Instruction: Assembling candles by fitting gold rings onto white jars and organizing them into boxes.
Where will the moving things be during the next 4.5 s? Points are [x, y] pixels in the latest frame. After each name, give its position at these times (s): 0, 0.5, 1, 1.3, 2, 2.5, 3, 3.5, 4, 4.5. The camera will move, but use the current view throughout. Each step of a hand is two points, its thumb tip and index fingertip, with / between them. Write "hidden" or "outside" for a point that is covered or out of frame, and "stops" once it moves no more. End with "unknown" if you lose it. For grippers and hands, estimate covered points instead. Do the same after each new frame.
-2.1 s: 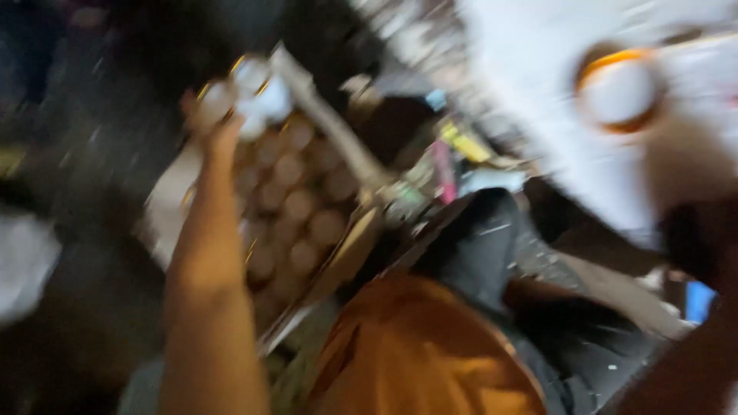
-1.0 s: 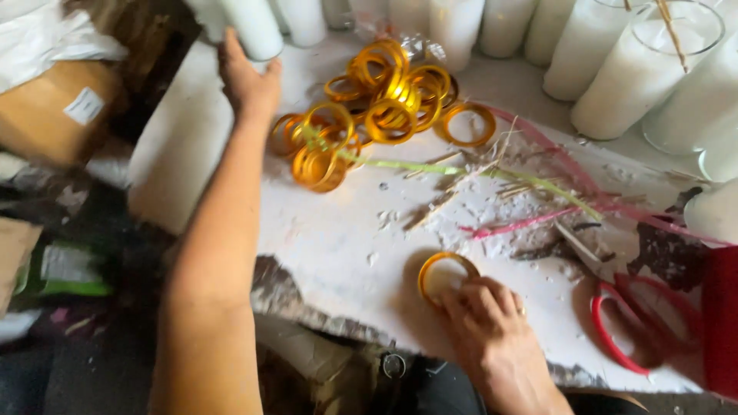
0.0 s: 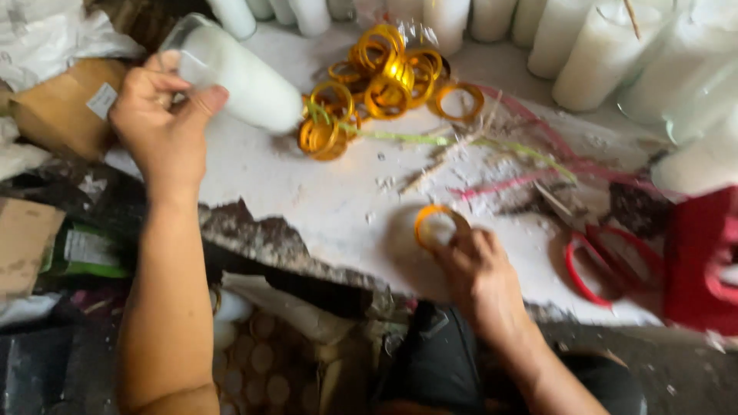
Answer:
white glass candle jar: [236, 76] [486, 266] [506, 272] [411, 291] [377, 301] [372, 313] [384, 322] [400, 305] [484, 286] [481, 281]
gold ring: [442, 229] [554, 238] [569, 254] [532, 241] [506, 214] [442, 239] [425, 237] [546, 236] [541, 235] [490, 245]
left hand: [226, 94]/[188, 88] [472, 263]/[433, 248] [489, 279]/[514, 202] [403, 313]/[345, 251] [356, 329]/[326, 299] [323, 326]/[347, 314] [334, 329]/[353, 318] [396, 327]/[335, 249] [508, 313]/[451, 208] [509, 310]/[467, 218]
right hand: [444, 261]/[429, 240] [590, 266]/[586, 262] [610, 287]/[620, 252] [537, 281]/[577, 235] [480, 245]/[519, 203] [434, 284]/[459, 222] [420, 270]/[439, 216] [563, 254]/[594, 220] [557, 224]/[551, 203] [518, 223]/[501, 201]

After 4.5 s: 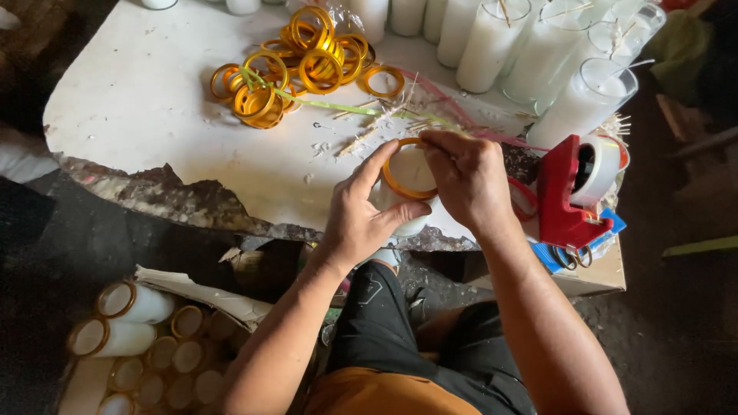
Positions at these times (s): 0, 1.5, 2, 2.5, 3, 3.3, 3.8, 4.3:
white glass candle jar: [407, 191] [448, 178] [448, 178] [448, 178] [448, 178] [448, 178] [448, 178] [456, 175]
gold ring: [413, 168] [458, 157] [458, 157] [458, 157] [458, 157] [458, 157] [458, 157] [463, 162]
left hand: [429, 212]/[394, 140] [590, 305]/[588, 295] [557, 214]/[603, 245] [590, 243]/[600, 250] [419, 195]/[416, 191] [410, 162]/[415, 152] [421, 185]/[416, 127] [485, 200]/[442, 127]
right hand: [432, 145]/[419, 132] [595, 208]/[621, 188] [634, 410]/[692, 401] [563, 372]/[584, 362] [558, 244]/[567, 243] [546, 224]/[555, 228] [538, 238]/[536, 238] [550, 196]/[554, 207]

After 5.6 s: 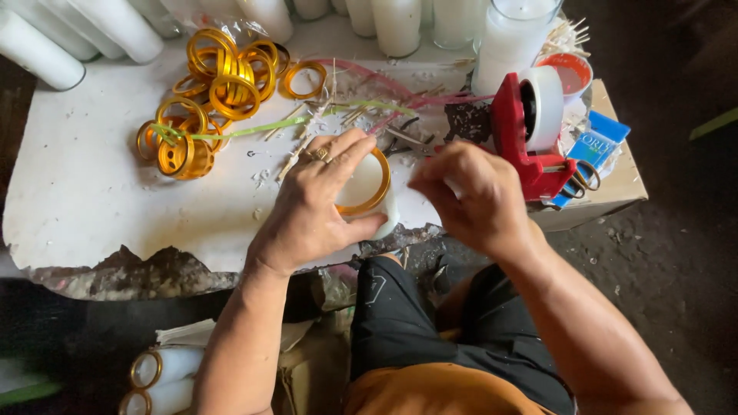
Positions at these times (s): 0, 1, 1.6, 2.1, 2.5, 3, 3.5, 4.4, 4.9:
white glass candle jar: [367, 194] [370, 177] [364, 157] [356, 163] [359, 152] stops
gold ring: [357, 180] [366, 157] [361, 139] [351, 139] [352, 132] stops
left hand: [380, 213]/[371, 140] [389, 207]/[343, 120] [405, 180]/[330, 119] [381, 187]/[343, 109] [391, 167]/[337, 111] [476, 241]/[479, 226] [532, 183]/[571, 187] [357, 201]/[354, 189] [301, 155]/[304, 145]
right hand: [412, 180]/[428, 181] [403, 128]/[385, 112] [408, 113]/[396, 101] [385, 130]/[383, 115] [377, 134]/[378, 104] [578, 150]/[584, 128] [620, 350]/[688, 320] [518, 224]/[521, 222] [453, 188]/[446, 180]

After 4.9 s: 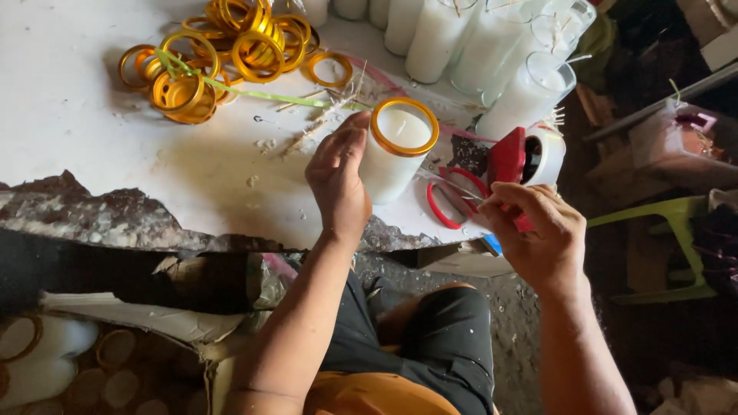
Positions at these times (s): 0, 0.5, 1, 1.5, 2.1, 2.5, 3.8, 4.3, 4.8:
white glass candle jar: [395, 151] [395, 151] [403, 142] [379, 152] [382, 165] [385, 164] [20, 403] outside outside
gold ring: [405, 127] [405, 127] [408, 128] [385, 138] [388, 144] [393, 143] outside outside outside
left hand: [363, 131]/[366, 123] [371, 154]/[352, 94] [431, 174]/[387, 107] [413, 190]/[358, 98] [393, 194]/[380, 108] [385, 199]/[387, 99] [4, 413]/outside outside [30, 409]/outside
right hand: [489, 201]/[492, 191] [475, 217]/[475, 208] [484, 171]/[490, 179] [413, 160]/[416, 148] [410, 158]/[430, 140] [410, 149]/[414, 135] unknown

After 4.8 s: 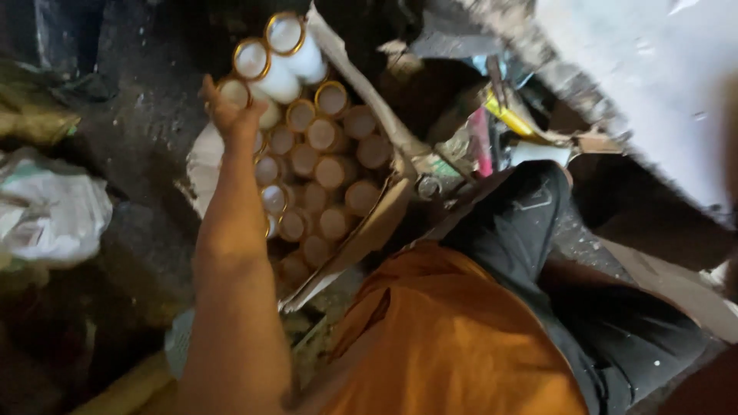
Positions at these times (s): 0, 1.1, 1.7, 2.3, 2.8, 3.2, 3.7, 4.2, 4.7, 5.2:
white glass candle jar: hidden hidden outside hidden outside outside outside outside outside [704, 118]
gold ring: outside outside outside outside outside outside outside outside [706, 325] outside
left hand: [264, 97]/[207, 74] outside outside unknown
right hand: [709, 141]/[698, 130] outside outside outside outside outside outside outside [697, 337]/outside outside

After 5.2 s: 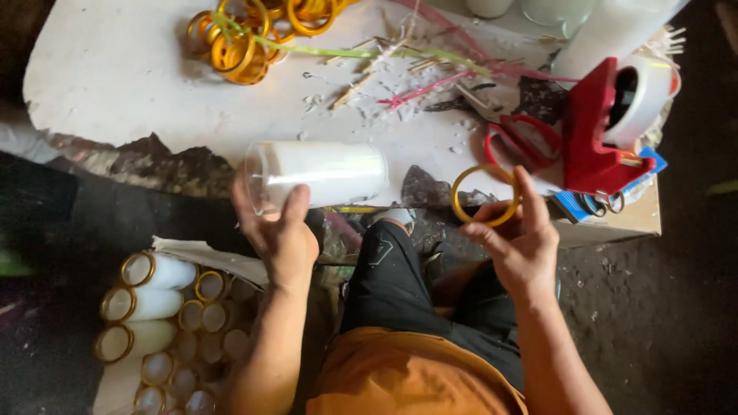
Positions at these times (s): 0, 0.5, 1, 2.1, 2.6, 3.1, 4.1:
white glass candle jar: [316, 175] [318, 196] [323, 203] [326, 191] [349, 197] [359, 197] [365, 200]
gold ring: [484, 196] [397, 154] [427, 140] [439, 122] [439, 118] [411, 144] [458, 114]
left hand: [310, 189]/[251, 160] [286, 215]/[277, 210] [290, 219]/[282, 213] [282, 210]/[296, 206] [354, 248]/[297, 199] [357, 249]/[317, 215] [362, 249]/[326, 218]
right hand: [465, 229]/[519, 169] [391, 179]/[427, 117] [434, 142]/[477, 92] [408, 155]/[439, 99] [419, 143]/[459, 83] [421, 166]/[449, 104] [438, 146]/[483, 99]

